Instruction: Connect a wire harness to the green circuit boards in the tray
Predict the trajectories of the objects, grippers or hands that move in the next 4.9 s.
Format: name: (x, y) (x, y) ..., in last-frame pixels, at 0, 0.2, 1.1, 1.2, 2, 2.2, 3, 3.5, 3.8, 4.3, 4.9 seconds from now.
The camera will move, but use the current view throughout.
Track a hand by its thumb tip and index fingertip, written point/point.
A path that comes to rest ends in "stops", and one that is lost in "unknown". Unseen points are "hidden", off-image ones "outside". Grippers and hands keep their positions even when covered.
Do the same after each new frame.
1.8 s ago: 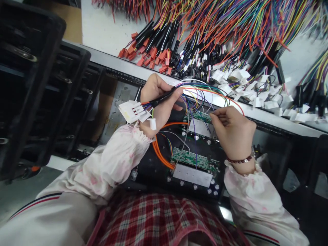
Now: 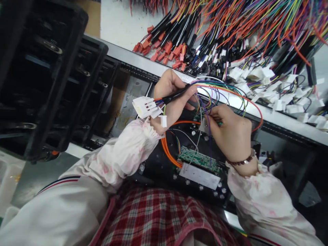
wire harness with white connectors: (190, 88) (191, 89) (191, 89) (193, 90) (191, 90) (194, 91) (196, 91) (195, 90) (197, 93) (174, 100) (178, 100)
left hand: (201, 86)/(182, 89) (202, 87)/(183, 89) (203, 92)/(185, 91) (203, 92)/(185, 90) (206, 91)/(197, 90) (203, 96)/(194, 94) (199, 99)/(193, 98) (208, 104)/(204, 102) (195, 100)/(193, 100) (166, 112)/(175, 103) (183, 147)/(188, 130)
right hand: (210, 117)/(209, 117) (212, 119)/(213, 118) (243, 125)/(244, 126) (242, 124)/(243, 126) (250, 125)/(250, 124) (245, 124)/(247, 125) (245, 125)/(246, 125) (244, 126)/(246, 126) (241, 110)/(248, 102) (197, 95)/(198, 97) (196, 96)/(196, 90)

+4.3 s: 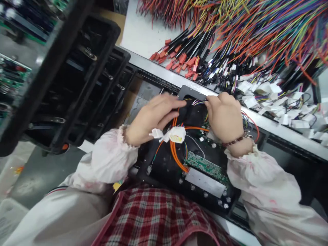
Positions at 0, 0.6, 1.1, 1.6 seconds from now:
wire harness with white connectors: (184, 106) (188, 106) (193, 110) (193, 110)
left hand: (180, 116)/(188, 109) (191, 150)/(197, 135) (209, 42)/(186, 36) (204, 51)/(189, 33)
right hand: (206, 103)/(207, 105) (206, 104)/(206, 98) outside outside

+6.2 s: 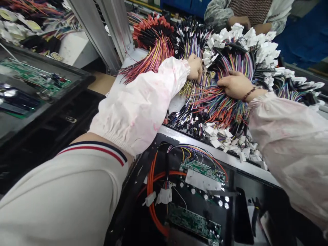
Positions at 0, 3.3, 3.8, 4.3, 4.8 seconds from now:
bundle of purple and yellow wires with small connectors: (191, 99) hidden (196, 109) (193, 118) (191, 125)
bundle of multicolored wires with white connectors: (228, 123) (228, 123) (228, 123) (242, 126) (246, 123)
right hand: (224, 88)/(218, 90) (211, 115)/(213, 108) (252, 139)/(242, 131) (234, 127)/(252, 123) (245, 126)/(252, 126)

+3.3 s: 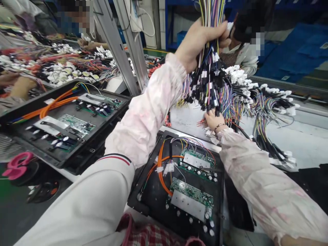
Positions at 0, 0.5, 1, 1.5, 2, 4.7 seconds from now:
bundle of purple and yellow wires with small connectors: (210, 58) (191, 115) (189, 122) (188, 128) (188, 128) hidden
bundle of multicolored wires with white connectors: (228, 120) (228, 120) (227, 125) (229, 123) (220, 122) (238, 115)
left hand: (219, 37)/(227, 41) (201, 105)/(198, 105) (237, 107)/(242, 99) (217, 109)/(219, 108) (214, 111)/(225, 109) (202, 118)/(210, 116)
right hand: (202, 119)/(203, 114) (228, 130)/(222, 126) (222, 127)/(237, 123) (231, 126)/(239, 126) (210, 119)/(231, 115) (230, 113)/(237, 111)

